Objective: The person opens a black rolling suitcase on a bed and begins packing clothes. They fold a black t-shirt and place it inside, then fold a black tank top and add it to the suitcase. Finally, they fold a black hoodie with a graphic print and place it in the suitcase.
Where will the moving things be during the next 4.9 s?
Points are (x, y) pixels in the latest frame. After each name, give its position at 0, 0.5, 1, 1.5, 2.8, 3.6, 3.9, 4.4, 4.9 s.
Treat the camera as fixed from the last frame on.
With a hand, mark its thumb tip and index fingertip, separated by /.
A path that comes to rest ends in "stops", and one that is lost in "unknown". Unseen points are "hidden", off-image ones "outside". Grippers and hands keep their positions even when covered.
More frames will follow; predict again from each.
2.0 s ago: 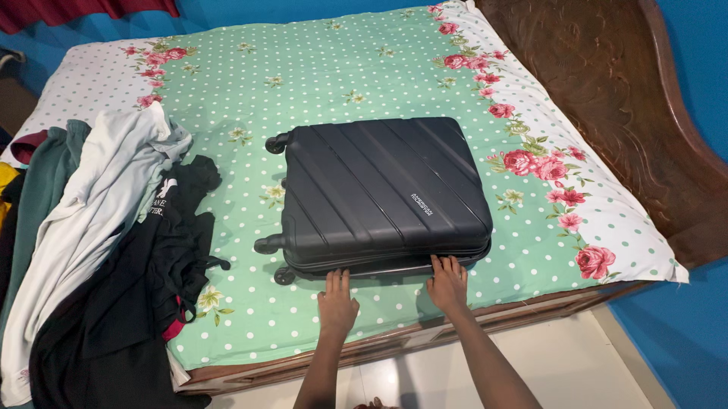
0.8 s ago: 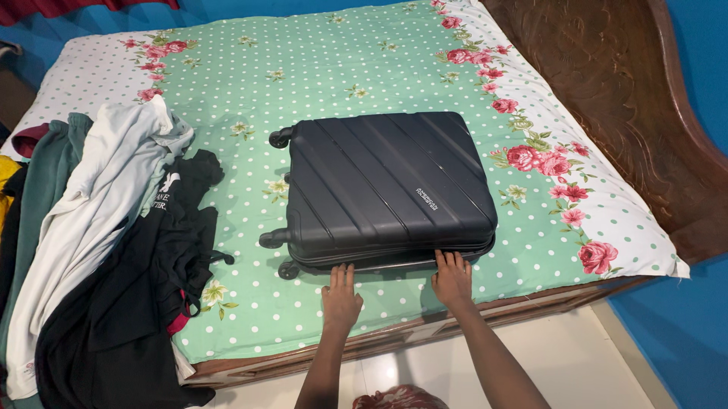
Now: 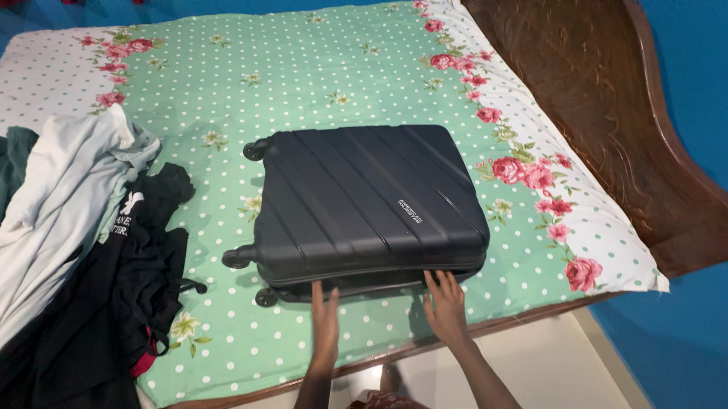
black rolling suitcase: (371, 211) (400, 188) (401, 171) (388, 173) (376, 200) (376, 191) (377, 189) (381, 203) (373, 203)
left hand: (334, 292)/(317, 283) (334, 190)/(342, 189) (333, 86)/(338, 98) (353, 120)/(320, 105) (335, 157)/(330, 165) (327, 163)/(311, 154) (308, 222)/(293, 220) (313, 240)/(304, 240) (350, 162)/(340, 151)
right hand: (427, 296)/(428, 271) (503, 190)/(532, 173) (473, 129)/(478, 115) (465, 114)/(469, 115) (446, 123)/(453, 122) (428, 165)/(435, 149) (473, 204)/(483, 189) (483, 205)/(485, 192) (427, 149)/(429, 144)

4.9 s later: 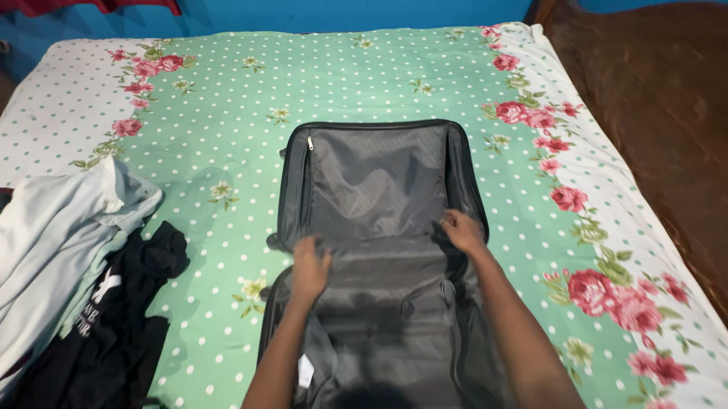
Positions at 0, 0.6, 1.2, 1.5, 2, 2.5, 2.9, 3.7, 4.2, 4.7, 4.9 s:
black rolling suitcase: (381, 261) (381, 261) (364, 241) (362, 237) (376, 244) (370, 237) (380, 235) (368, 216) (370, 224) (379, 224) (384, 226)
left hand: (328, 251)/(318, 236) (319, 236)/(298, 226) (340, 197)/(342, 195) (356, 172)/(355, 180) (307, 110)/(308, 117) (309, 159)/(300, 141) (312, 132)/(309, 132) (274, 219)/(261, 203) (272, 333)/(256, 322) (282, 345)/(278, 332) (287, 351)/(283, 336)
right hand: (442, 223)/(446, 213) (412, 217)/(424, 212) (440, 118)/(427, 116) (434, 100)/(416, 99) (443, 75)/(431, 79) (414, 144)/(418, 129) (416, 150)/(415, 143) (447, 202)/(446, 188) (464, 296)/(469, 275) (498, 315)/(520, 292) (514, 307)/(524, 305)

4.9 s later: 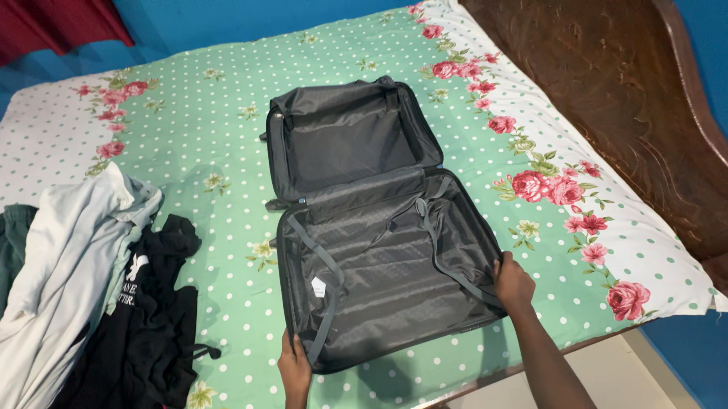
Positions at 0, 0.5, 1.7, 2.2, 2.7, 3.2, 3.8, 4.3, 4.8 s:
black rolling suitcase: (369, 210) (372, 212) (477, 192) (484, 188) (493, 194) (465, 192) (450, 199) (330, 220) (330, 220)
left hand: (295, 339)/(289, 327) (304, 343)/(296, 333) (398, 310)/(389, 293) (413, 311)/(400, 290) (416, 341)/(411, 318) (362, 370)/(363, 359) outside/(272, 407) outside outside/(74, 401)
right hand: (496, 262)/(505, 259) (512, 257)/(516, 256) (634, 258)/(644, 260) (637, 273)/(662, 251) (413, 318)/(424, 289) (417, 326)/(426, 317) (418, 331)/(429, 326) (338, 330)/(340, 303) (213, 359)/(209, 333)

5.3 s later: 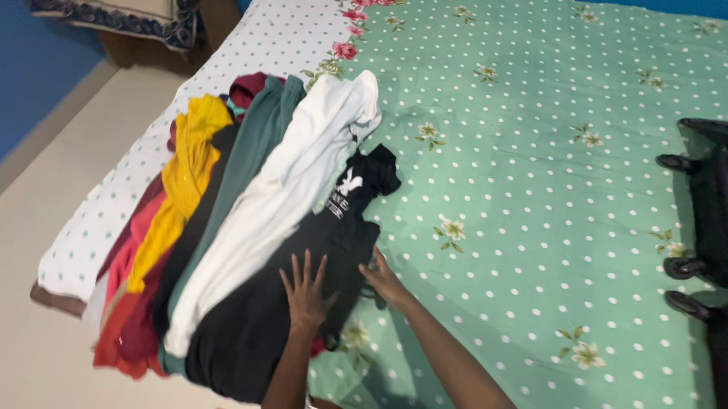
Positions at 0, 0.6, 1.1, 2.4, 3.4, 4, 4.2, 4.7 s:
black tank top: (347, 267) (328, 249) (304, 217) (440, 289) (616, 320) (589, 298) (558, 318) (486, 294)
pile of assorted clothes: (245, 233) (256, 194) (248, 176) (238, 192) stops
left hand: (339, 294)/(325, 254) (311, 271)/(302, 234) (289, 240)/(279, 207) (421, 287)/(432, 237) (509, 240)/(527, 224) (471, 240)/(467, 237) (528, 336)/(513, 295) (423, 264)/(420, 266)
right hand: (364, 268)/(379, 247) (331, 200)/(362, 194) (301, 166)/(328, 162) (463, 266)/(452, 265) outside (701, 327)/(708, 313) (585, 312)/(583, 299) (541, 339)/(559, 303)

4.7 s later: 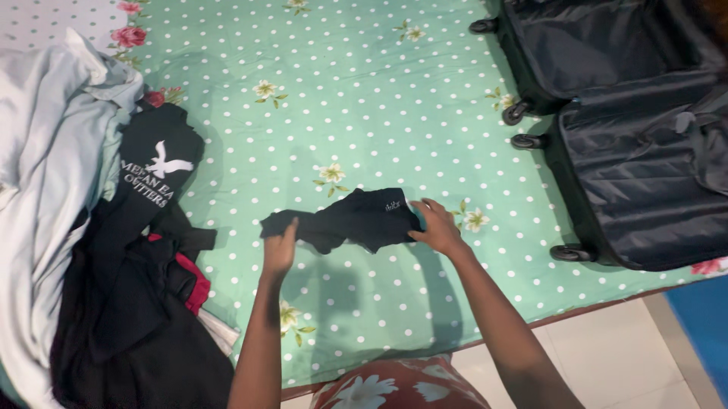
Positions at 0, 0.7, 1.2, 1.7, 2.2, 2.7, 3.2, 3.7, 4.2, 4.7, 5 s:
black tank top: (358, 222) (332, 238) (351, 226) (349, 176) (351, 186) (358, 214) (352, 223) (360, 225) (357, 221) (349, 203) (351, 194)
left hand: (293, 223)/(294, 226) (213, 266)/(246, 256) (267, 240)/(259, 238) (290, 149)/(272, 133) (317, 245)/(319, 238) (304, 278)/(292, 269) (285, 228)/(270, 225) (295, 176)/(274, 156) (293, 169)/(282, 164) (275, 147)/(270, 145) (310, 184)/(295, 161)
right hand: (411, 235)/(412, 201) (386, 203)/(390, 192) (405, 197)/(401, 190) (421, 166)/(430, 142) (425, 194)/(427, 199) (473, 223)/(474, 221) (442, 179)/(440, 175) (417, 180)/(414, 168) (403, 155)/(408, 145) (388, 137)/(391, 133) (383, 174)/(386, 151)

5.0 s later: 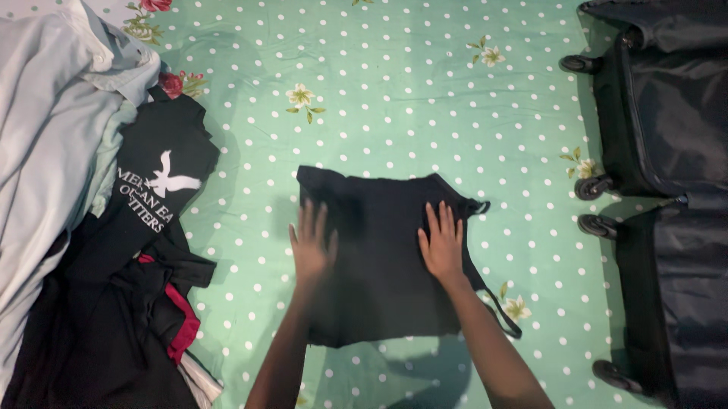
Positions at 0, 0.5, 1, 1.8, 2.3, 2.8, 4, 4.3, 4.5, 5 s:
black tank top: (381, 257) (381, 257) (380, 264) (370, 262) (372, 256) (368, 273) (357, 259) stops
left hand: (334, 234)/(322, 206) (320, 319)/(314, 313) (321, 332)/(304, 312) (301, 338)/(283, 333) (299, 335)/(298, 331) (302, 339)/(287, 328) (363, 298)/(358, 292) (348, 313)/(344, 307) (335, 308)/(329, 303) (339, 359)/(331, 321)
right hand: (422, 230)/(431, 205) (479, 290)/(490, 285) (511, 307)/(517, 304) (475, 313)/(466, 317) (464, 291)/(465, 297) (437, 278)/(444, 269) (416, 197)/(421, 181) (366, 230)/(369, 198) (383, 258)/(385, 232) (409, 343)/(405, 311)

